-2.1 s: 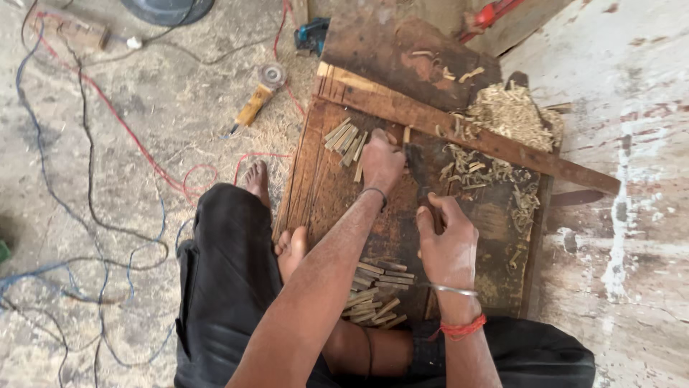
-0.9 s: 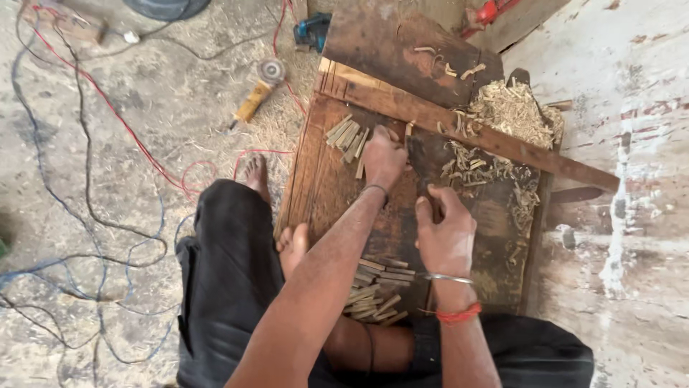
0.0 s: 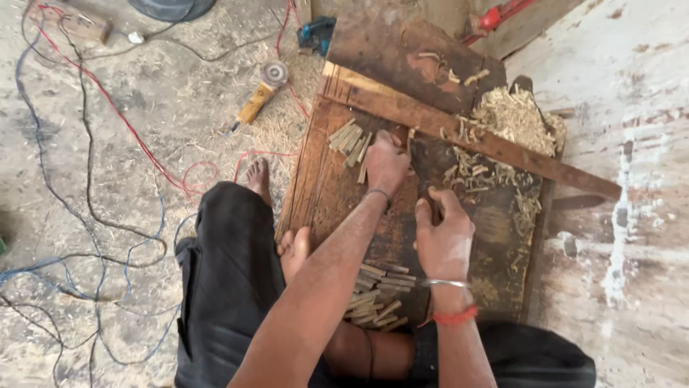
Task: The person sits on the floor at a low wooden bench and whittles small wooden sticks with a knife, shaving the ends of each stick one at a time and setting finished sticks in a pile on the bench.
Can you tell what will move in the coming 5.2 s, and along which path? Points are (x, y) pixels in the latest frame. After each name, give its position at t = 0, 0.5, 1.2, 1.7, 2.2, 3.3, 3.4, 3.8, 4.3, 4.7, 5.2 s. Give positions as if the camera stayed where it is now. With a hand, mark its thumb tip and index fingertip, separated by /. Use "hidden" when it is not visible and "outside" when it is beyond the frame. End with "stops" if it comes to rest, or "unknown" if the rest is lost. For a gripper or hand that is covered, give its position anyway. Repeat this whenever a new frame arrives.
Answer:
dark flat-bladed knife: (425, 180) (431, 182) (420, 183) (422, 185) (421, 182) (425, 188) (424, 199) (424, 196) (421, 198) (424, 190) (425, 196)
right hand: (423, 202)/(428, 194) (432, 197)/(435, 189) (418, 204)/(423, 193) (421, 210)/(427, 197) (419, 205)/(425, 193) (420, 211)/(427, 200) (421, 220)/(428, 208) (421, 218)/(430, 207) (419, 214)/(426, 201) (425, 217)/(431, 206) (423, 212)/(429, 201)

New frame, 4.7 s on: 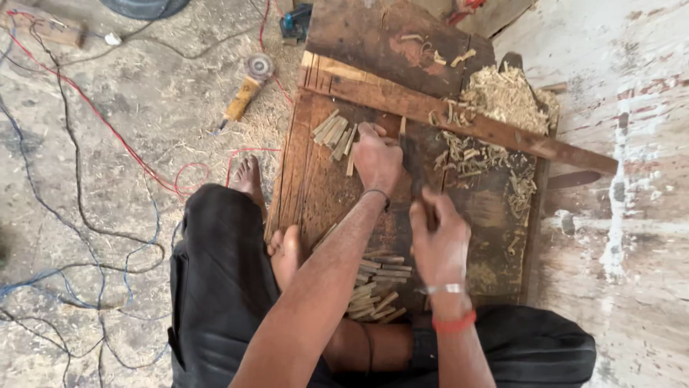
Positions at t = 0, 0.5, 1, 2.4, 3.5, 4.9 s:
dark flat-bladed knife: (417, 178) (417, 184) (413, 164) (422, 163) (405, 167) (417, 180)
small wooden stick: (403, 129) (401, 129) (399, 128) (397, 126) (387, 120) (396, 127)
left hand: (388, 143)/(380, 134) (388, 142)/(380, 133) (389, 140)/(379, 131) (384, 138)/(380, 120) (381, 129)/(381, 134) (387, 146)/(388, 137)
right hand: (418, 206)/(424, 194) (416, 201)/(422, 189) (413, 188)/(422, 178) (422, 184)/(425, 174) (407, 188)/(412, 174) (418, 208)/(421, 195)

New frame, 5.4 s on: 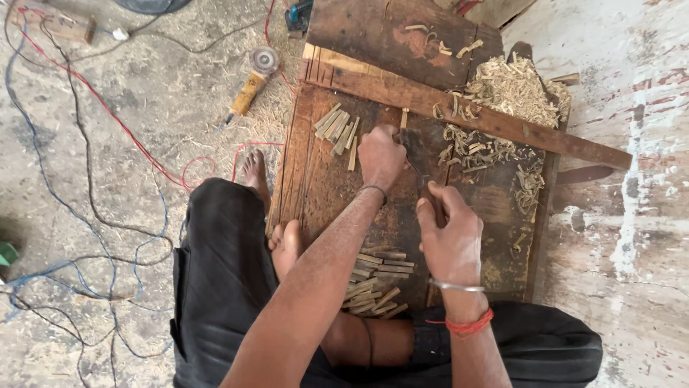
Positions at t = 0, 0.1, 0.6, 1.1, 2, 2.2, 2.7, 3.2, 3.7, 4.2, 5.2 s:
dark flat-bladed knife: (421, 176) (421, 162) (424, 177) (421, 177) (419, 175) (420, 156) (423, 171) (419, 172) (421, 159) (418, 152) (414, 165)
left hand: (395, 143)/(398, 134) (397, 143)/(400, 136) (397, 144)/(398, 133) (395, 144)/(400, 138) (396, 142)/(397, 133) (403, 146)/(398, 144) (396, 140)/(398, 135) (393, 142)/(399, 134) (399, 140)/(402, 143) (402, 136)/(400, 137) (391, 126)/(390, 120)
right hand: (423, 193)/(428, 179) (422, 188)/(428, 176) (424, 202)/(429, 188) (420, 201)/(425, 188) (420, 193)/(426, 181) (420, 184)/(424, 174) (424, 193)/(429, 180) (416, 194)/(422, 181) (418, 183)/(424, 173) (412, 168)/(418, 161) (414, 181)/(420, 169)

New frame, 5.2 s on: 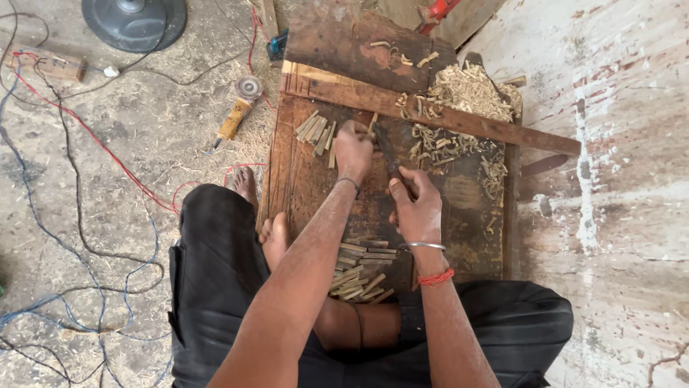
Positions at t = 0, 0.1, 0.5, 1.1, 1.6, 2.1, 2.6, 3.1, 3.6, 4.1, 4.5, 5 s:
dark flat-bladed knife: (392, 166) (391, 166) (393, 166) (393, 172) (393, 172) (393, 158) (396, 169) (397, 159) (395, 162) (392, 157) (392, 159) (405, 184)
right hand: (393, 180)/(398, 170) (394, 182)/(397, 170) (395, 185)/(399, 175) (395, 191)/(399, 179) (395, 191)/(402, 178) (393, 172)/(399, 160) (397, 188)/(402, 178) (395, 175)/(399, 169) (394, 185)/(398, 176) (392, 171)/(399, 163) (388, 172)/(395, 161) (408, 208)/(414, 194)

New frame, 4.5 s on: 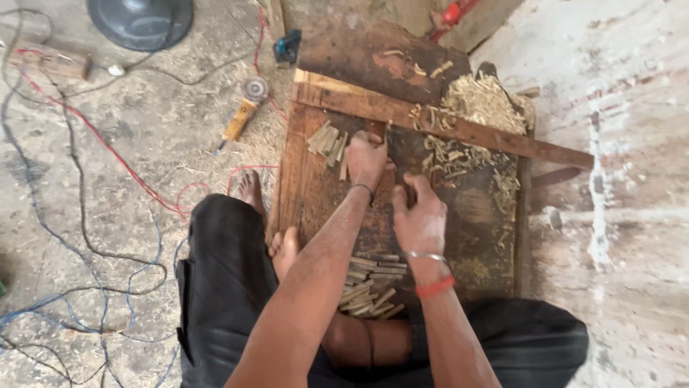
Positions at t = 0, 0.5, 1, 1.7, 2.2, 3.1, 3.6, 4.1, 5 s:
dark flat-bladed knife: (402, 169) (414, 193) (414, 193) (414, 193) (411, 193) (412, 194) (411, 195) (411, 194) (415, 188)
small wooden stick: (386, 134) (387, 135) (379, 133) (332, 151) stops
small wooden stick: hidden hidden hidden hidden hidden (378, 191) (379, 190) (375, 146) (381, 133)
left hand: (387, 140)/(381, 140) (382, 145)/(381, 135) (367, 136)/(368, 131) (348, 166)/(348, 164) (355, 209)/(339, 203) (369, 179)/(373, 175) (371, 179)/(381, 175) (372, 152)/(369, 142) (377, 146)/(373, 138)
right hand: (398, 182)/(405, 171) (417, 219)/(422, 204) (413, 221)/(418, 207) (412, 216)/(419, 202) (411, 216)/(417, 202) (408, 218)/(416, 205) (408, 219)/(415, 206) (406, 220)/(414, 206) (418, 220)/(422, 205)

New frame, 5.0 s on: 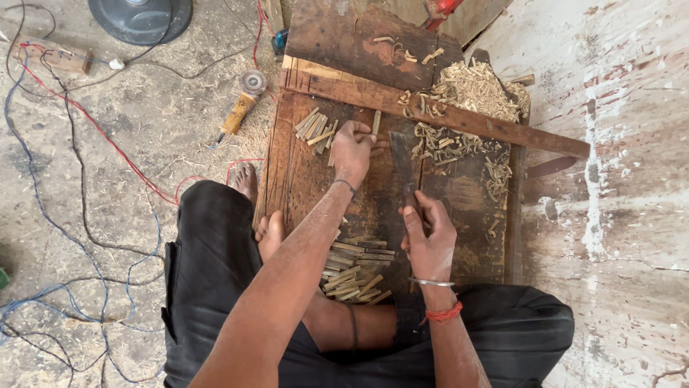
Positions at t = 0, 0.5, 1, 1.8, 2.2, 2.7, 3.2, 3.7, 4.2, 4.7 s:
dark flat-bladed knife: (407, 177) (395, 178) (391, 180) (394, 181) (396, 168) (394, 166) (395, 162) (398, 168) (398, 177) (397, 158)
right hand: (409, 209)/(415, 195) (399, 203)/(402, 191) (392, 207)/(399, 195) (396, 205)/(402, 193) (399, 195)/(403, 185) (398, 184)/(402, 176) (395, 186)/(403, 176) (405, 193)/(406, 178) (405, 196)/(408, 182) (401, 179)/(406, 167)

